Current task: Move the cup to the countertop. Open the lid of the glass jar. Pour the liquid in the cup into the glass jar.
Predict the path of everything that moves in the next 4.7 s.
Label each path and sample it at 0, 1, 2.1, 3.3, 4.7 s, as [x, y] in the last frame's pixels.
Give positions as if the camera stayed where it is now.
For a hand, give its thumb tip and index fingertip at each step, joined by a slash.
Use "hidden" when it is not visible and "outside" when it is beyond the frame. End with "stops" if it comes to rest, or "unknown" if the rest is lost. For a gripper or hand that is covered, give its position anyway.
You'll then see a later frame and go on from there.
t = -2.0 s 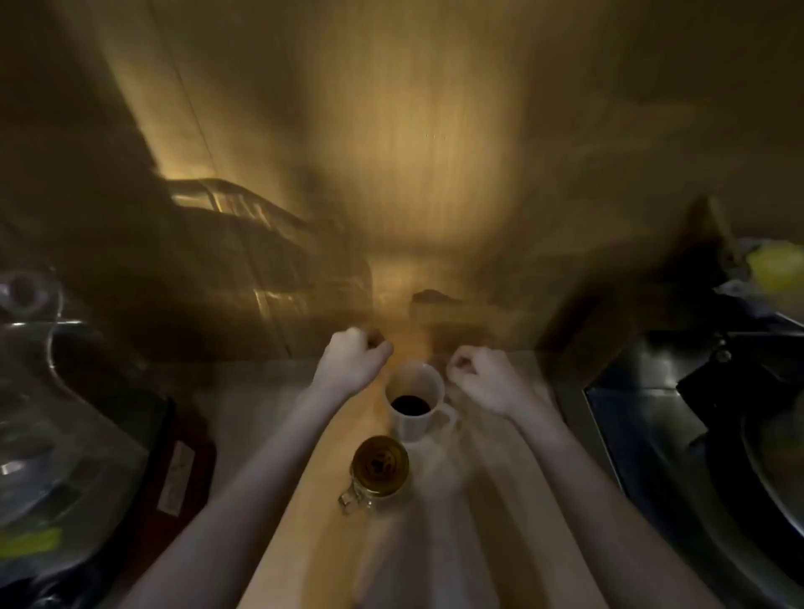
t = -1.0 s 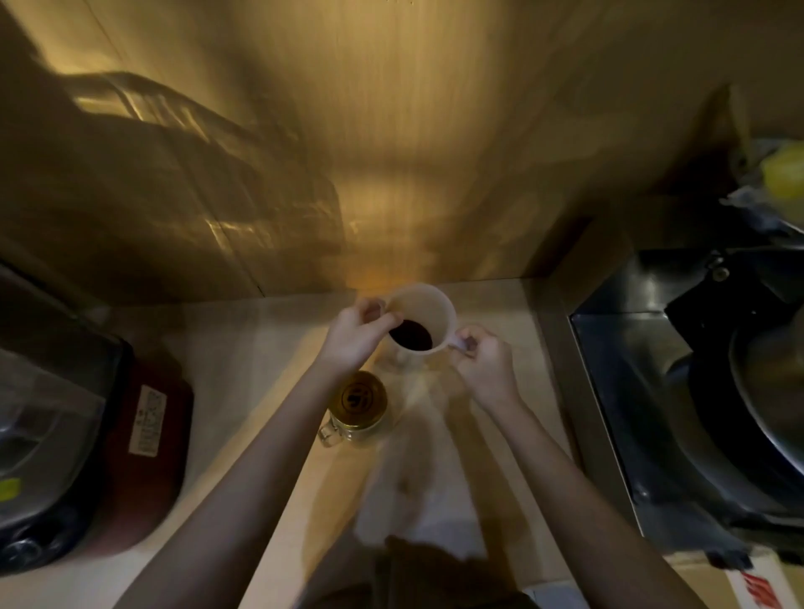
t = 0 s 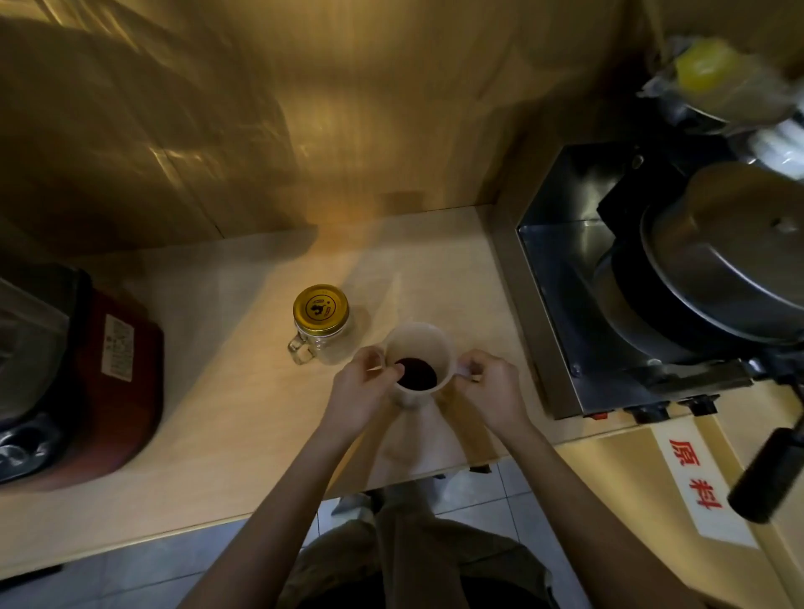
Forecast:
translucent plastic measuring cup: [418, 360] [404, 372] [404, 372] [404, 372] [389, 314]
gold metal jar lid: [320, 309] [320, 308] [368, 281] [373, 305] [373, 305]
left hand: [401, 364]/[391, 358] [331, 348]/[273, 300] [345, 340]/[311, 300] [346, 343]/[312, 296] [292, 326]/[314, 352]
right hand: [455, 377]/[459, 379] [320, 324]/[330, 265] [354, 302]/[361, 255] [415, 295]/[405, 306] [415, 305]/[413, 327]

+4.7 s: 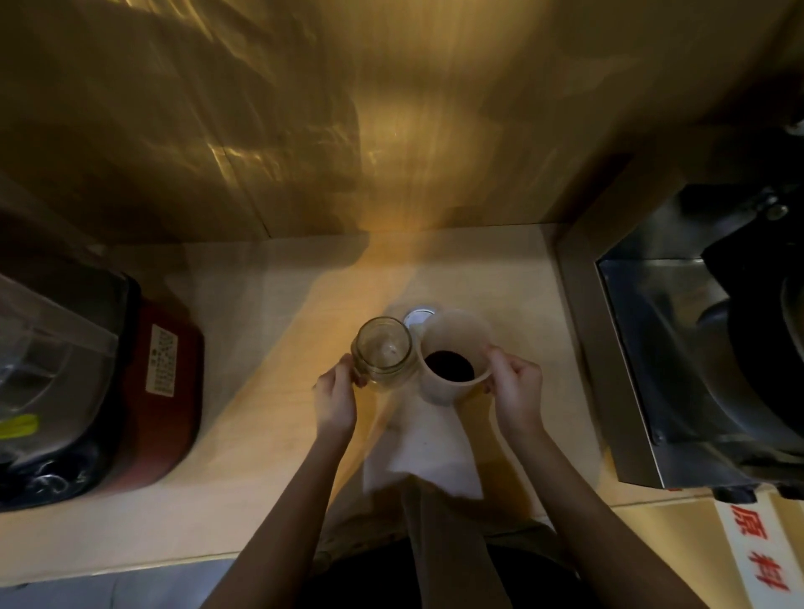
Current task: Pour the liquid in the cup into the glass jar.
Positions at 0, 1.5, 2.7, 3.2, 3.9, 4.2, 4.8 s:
translucent plastic measuring cup: [454, 354] [481, 219] [481, 181] [486, 173] [485, 164] stops
glass jar with handle: [384, 353] [390, 328] [419, 306] [425, 304] [429, 295] [426, 292] [422, 288]
left hand: [346, 356]/[366, 385] [349, 265]/[343, 322] [367, 243]/[362, 305] [370, 239]/[366, 300] [373, 231]/[380, 291] [371, 230]/[378, 284] [364, 226]/[370, 280]
right hand: [484, 347]/[483, 374] [439, 129]/[512, 174] [441, 78]/[509, 128] [427, 79]/[503, 117] [423, 62]/[499, 105] [423, 57]/[500, 100] [415, 71]/[485, 103]

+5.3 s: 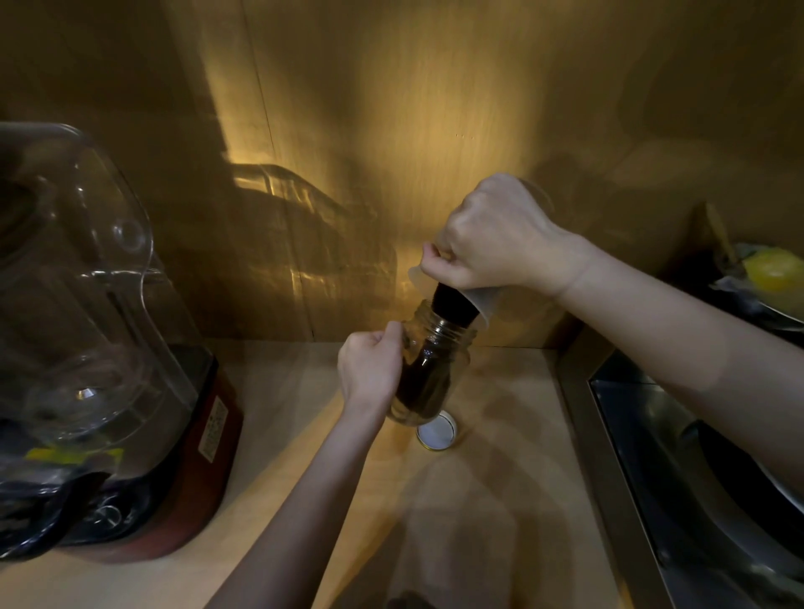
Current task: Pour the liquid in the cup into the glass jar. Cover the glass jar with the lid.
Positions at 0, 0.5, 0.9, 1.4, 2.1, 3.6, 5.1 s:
translucent plastic measuring cup: [469, 284] [469, 278] [470, 277] [467, 276] [465, 276] [452, 293] [419, 358]
glass jar with handle: [430, 364] [432, 361] [432, 362] [432, 361] [429, 360] [417, 374] [392, 447]
left hand: [395, 320]/[397, 355] [394, 318]/[401, 353] [395, 321]/[401, 357] [392, 317]/[396, 354] [389, 316]/[392, 355] [389, 335]/[387, 371] [359, 429]/[368, 453]
right hand: [431, 238]/[472, 255] [430, 232]/[472, 249] [431, 231]/[471, 248] [429, 231]/[468, 247] [428, 238]/[468, 250] [426, 261]/[461, 284] [446, 353]/[448, 366]

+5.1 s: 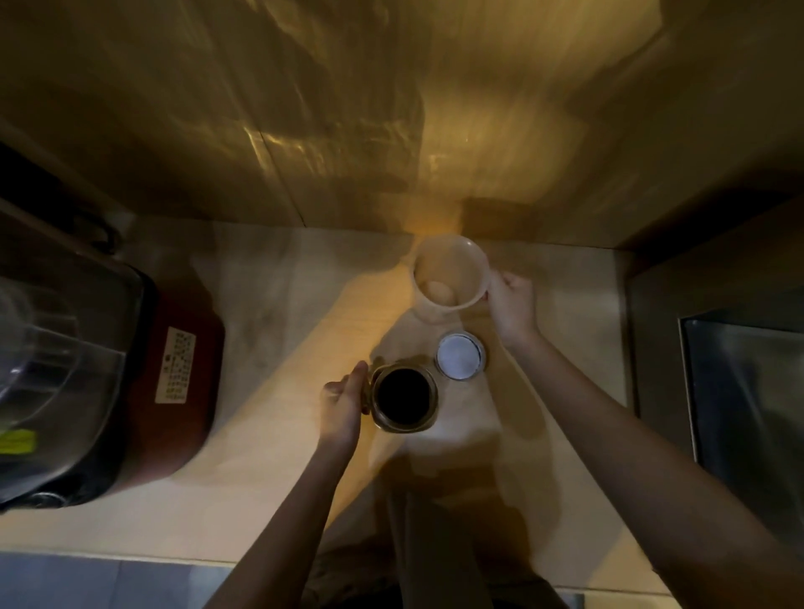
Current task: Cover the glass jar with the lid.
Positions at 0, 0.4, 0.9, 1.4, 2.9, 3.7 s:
glass jar with handle: [403, 397] [403, 398] [403, 398] [401, 397] [389, 401] [386, 403]
gold metal jar lid: [460, 355] [460, 355] [463, 364] [461, 393] [405, 403] [404, 395]
left hand: [363, 364]/[374, 401] [353, 363]/[372, 390] [411, 443]/[377, 358] [418, 444]/[392, 355] stops
right hand: [485, 266]/[488, 294] [476, 345]/[490, 329] [446, 391]/[478, 330] [456, 432]/[455, 331] [414, 445]/[384, 342] [395, 433]/[395, 344]

